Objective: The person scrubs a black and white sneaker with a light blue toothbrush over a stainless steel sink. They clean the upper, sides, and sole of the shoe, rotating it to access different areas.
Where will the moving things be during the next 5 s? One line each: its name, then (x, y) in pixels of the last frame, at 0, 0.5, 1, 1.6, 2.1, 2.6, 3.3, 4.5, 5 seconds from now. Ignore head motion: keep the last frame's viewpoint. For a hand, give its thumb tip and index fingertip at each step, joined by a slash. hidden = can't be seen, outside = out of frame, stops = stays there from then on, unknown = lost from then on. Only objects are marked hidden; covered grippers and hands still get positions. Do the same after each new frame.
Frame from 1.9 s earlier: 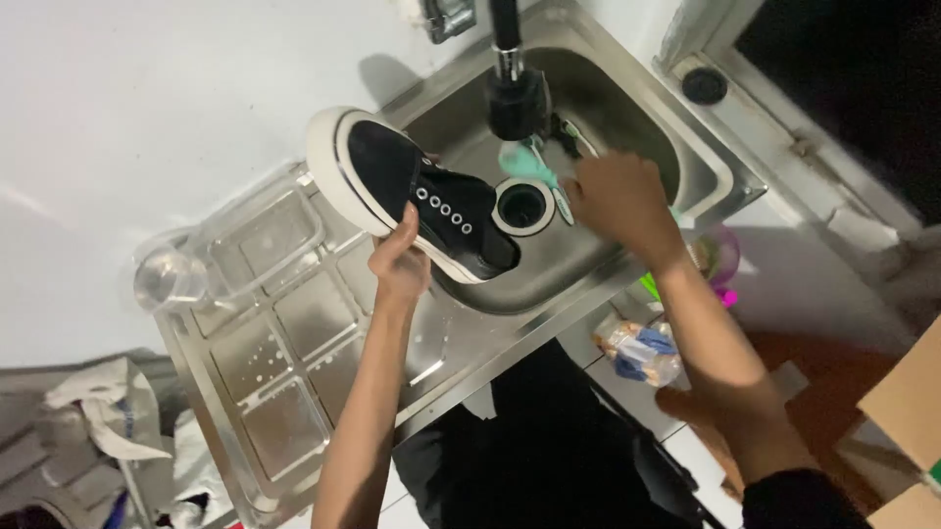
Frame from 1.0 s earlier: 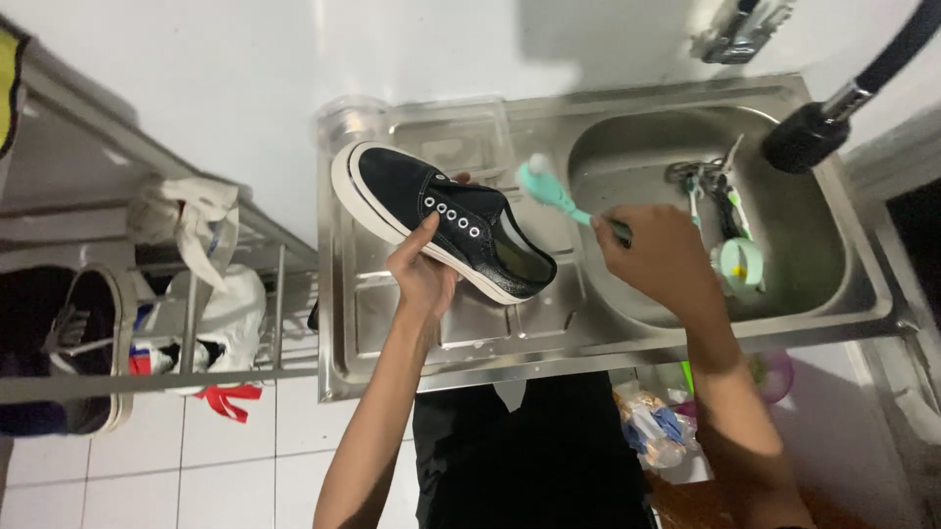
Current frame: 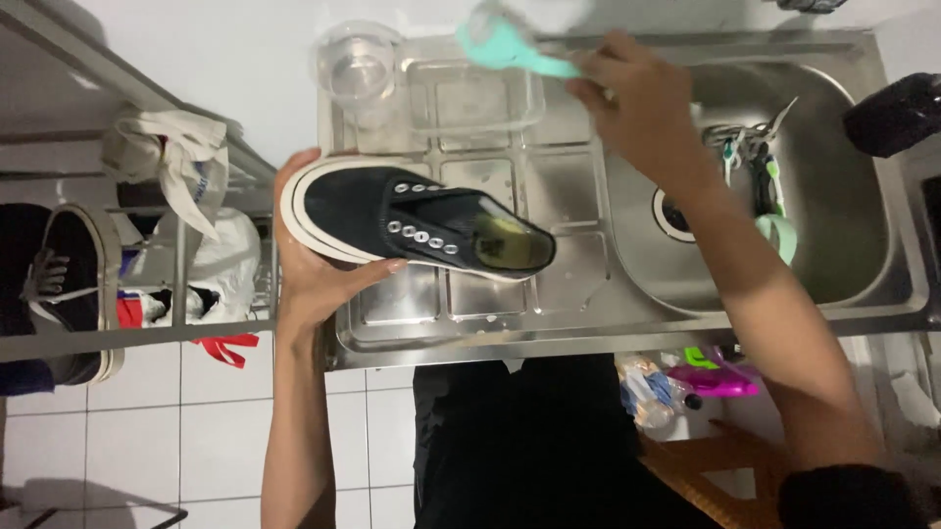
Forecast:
black sneaker with white sole: (416, 219) (663, 240) (540, 236) (431, 206) (444, 207) (458, 219) (488, 206) (535, 233) (538, 226)
light blue long-handled brush: (576, 71) (700, 96) (636, 109) (613, 218) (551, 221) (569, 223) (606, 211) (555, 237) (542, 278)
left hand: (400, 260)/(314, 151) (631, 273)/(793, 312) (536, 288)/(463, 206) (408, 253)/(337, 152) (415, 251)/(370, 167) (457, 251)/(442, 173) (491, 248)/(470, 184) (620, 383)/(560, 287) (565, 319)/(548, 283)
right hand: (570, 84)/(572, 67) (683, 103)/(684, 85) (634, 120)/(623, 96) (625, 217)/(639, 263) (575, 222)/(552, 210) (623, 233)/(574, 210) (664, 223)/(612, 217) (554, 270)/(540, 243) (526, 310)/(521, 285)

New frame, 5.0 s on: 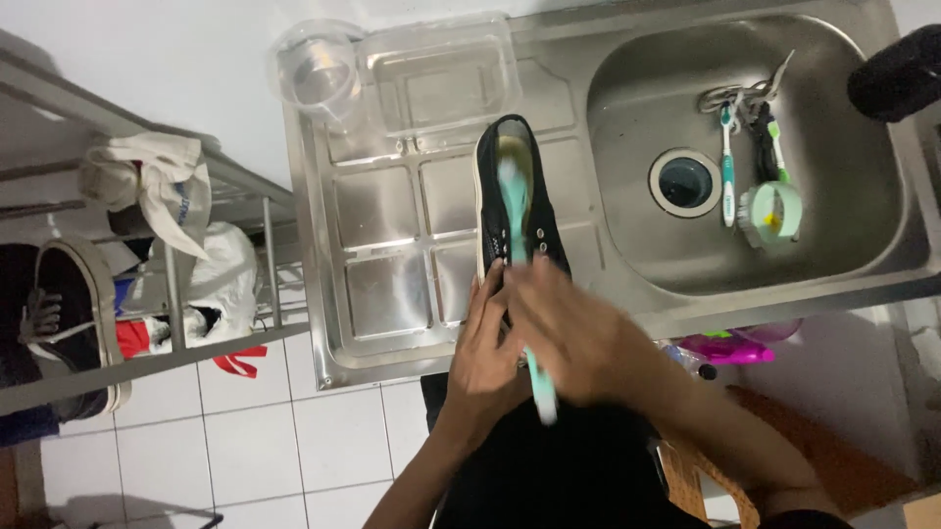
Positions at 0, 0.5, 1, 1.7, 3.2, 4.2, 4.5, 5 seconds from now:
black sneaker with white sole: (519, 232) (523, 245) (522, 255) (526, 248) (515, 251) (516, 221) (522, 240) (520, 222)
light blue long-handled brush: (525, 291) (529, 317) (525, 273) (530, 297) (521, 287) (516, 300) (533, 258) (529, 299)
left hand: (555, 327)/(535, 291) (552, 342)/(537, 315) (570, 355)/(541, 309) (537, 379)/(535, 303) (550, 372)/(524, 299) (517, 337)/(508, 281) (549, 364)/(526, 284) (540, 350)/(523, 272)
right hand: (511, 325)/(502, 301) (530, 354)/(507, 327) (527, 305)/(491, 285) (528, 327)/(508, 304) (514, 319)/(490, 300) (509, 366)/(497, 347) (534, 276)/(516, 264) (489, 356)/(505, 320)

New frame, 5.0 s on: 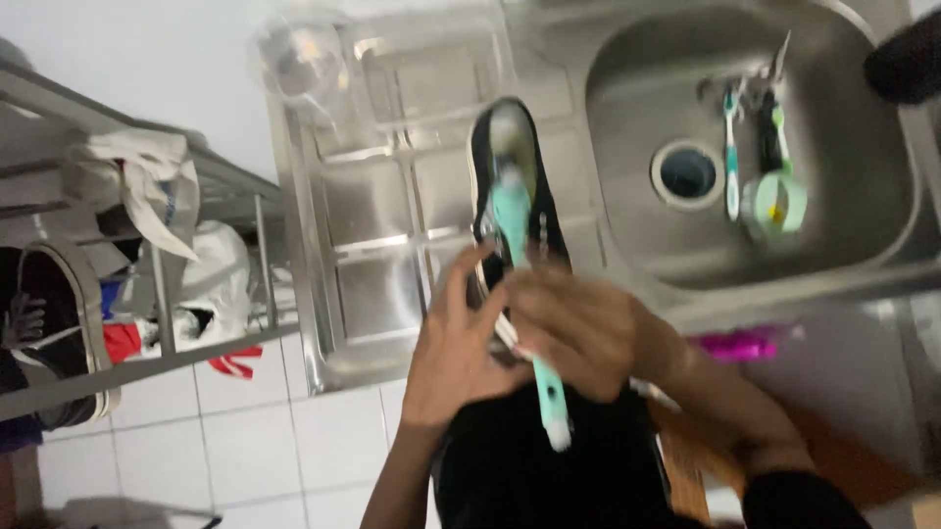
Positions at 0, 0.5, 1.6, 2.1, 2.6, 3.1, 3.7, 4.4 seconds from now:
black sneaker with white sole: (519, 223) (522, 241) (527, 252) (526, 243) (525, 234) (521, 239) (522, 242) (540, 256)
light blue long-handled brush: (529, 306) (539, 275) (545, 269) (540, 260) (537, 297) (527, 245) (531, 297) (548, 289)
left hand: (541, 357)/(523, 276) (556, 372)/(529, 285) (563, 378)/(535, 284) (548, 373)/(530, 281) (555, 368)/(528, 259) (551, 349)/(524, 282) (509, 311)/(485, 184) (560, 313)/(511, 173)
right hand: (487, 366)/(504, 328) (519, 313)/(523, 295) (539, 304)/(529, 286) (521, 322)/(530, 272) (513, 329)/(538, 328) (526, 326)/(503, 301) (511, 398)/(551, 367) (506, 369)/(528, 363)

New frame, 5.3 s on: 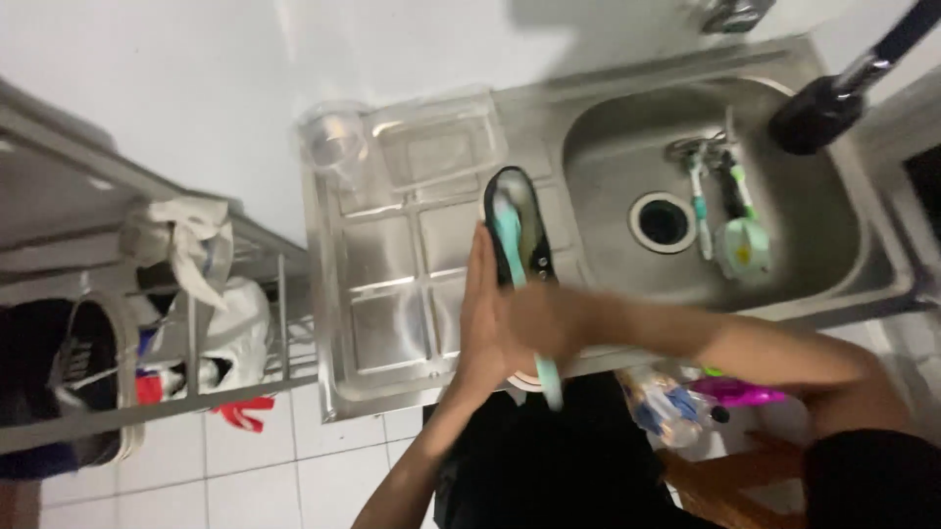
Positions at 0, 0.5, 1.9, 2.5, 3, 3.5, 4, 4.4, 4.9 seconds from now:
light blue long-handled brush: (526, 298) (539, 286) (535, 294) (540, 278) (537, 269) (535, 297) (533, 283) (536, 293) (544, 310)
left hand: (563, 304)/(474, 222) (539, 328)/(486, 238) (532, 308)/(478, 217) (556, 356)/(486, 233) (568, 337)/(484, 224) (557, 324)/(487, 228) (547, 326)/(485, 228) (554, 338)/(489, 227) (576, 313)/(491, 225)
right hand: (524, 366)/(532, 339) (505, 328)/(541, 327) (519, 363)/(533, 349) (521, 332)/(544, 331) (514, 348)/(565, 336) (502, 379)/(534, 359) (497, 345)/(552, 340) (520, 348)/(550, 352) (530, 368)/(561, 382)

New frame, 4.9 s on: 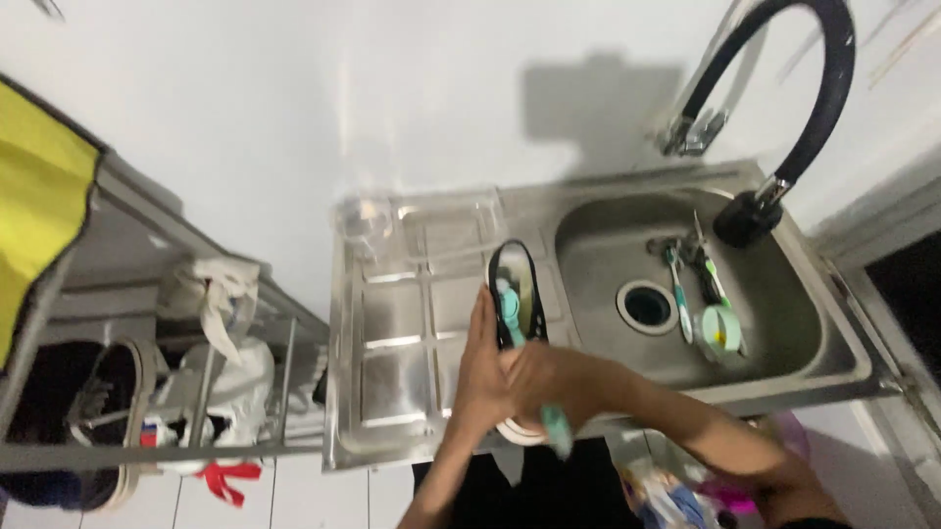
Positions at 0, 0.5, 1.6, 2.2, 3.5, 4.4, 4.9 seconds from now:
black sneaker with white sole: (518, 336) (513, 336) (503, 331) (489, 333) (473, 331) stops
light blue long-handled brush: (528, 361) (524, 362) (525, 330) (607, 274) (583, 322) (576, 330) (551, 324)
left hand: (556, 367)/(485, 287) (547, 367)/(478, 286) (519, 395)/(489, 282) (491, 394)/(462, 306) (441, 281)/(473, 307) (456, 282)/(461, 319) (462, 361)/(456, 290)
right hand: (514, 416)/(541, 427) (523, 408)/(547, 418) (501, 405)/(523, 390) (617, 264)/(624, 253) (648, 338)/(611, 324) (614, 344)/(598, 336) (571, 330)/(557, 330)

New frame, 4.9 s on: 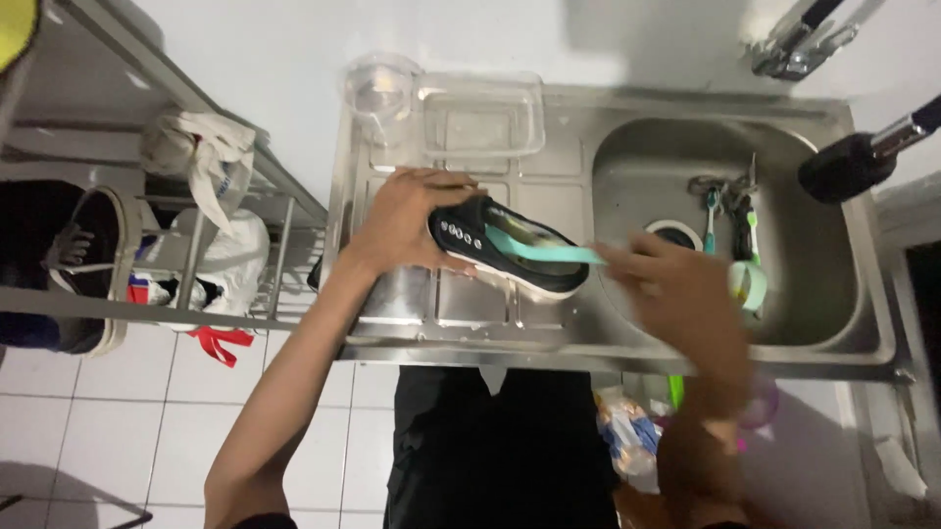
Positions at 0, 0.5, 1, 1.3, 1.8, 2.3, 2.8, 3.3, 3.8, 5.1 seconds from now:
black sneaker with white sole: (490, 242) (500, 230) (505, 230) (509, 228) (507, 233) (504, 229) (501, 232) (506, 230) (509, 229) (512, 234)
light blue long-handled brush: (585, 256) (592, 215) (610, 204) (624, 198) (592, 214) (581, 215) (571, 220) (585, 212) (593, 220) (577, 226)
left hand: (477, 278)/(483, 198) (483, 272)/(489, 194) (490, 272)/(494, 193) (491, 272)/(493, 191) (494, 269)/(495, 194) (494, 273)/(492, 196) (490, 274)/(493, 193) (495, 271)/(494, 194) (497, 274)/(494, 192) (507, 217)/(501, 215)
right hand: (606, 267)/(590, 263) (601, 207)/(610, 222) (613, 194)/(618, 191) (647, 175)/(650, 189) (597, 205)/(602, 204) (583, 220)/(577, 209) (571, 223)/(562, 226) (589, 216)/(570, 217) (612, 226)/(597, 226) (594, 235)/(571, 230)

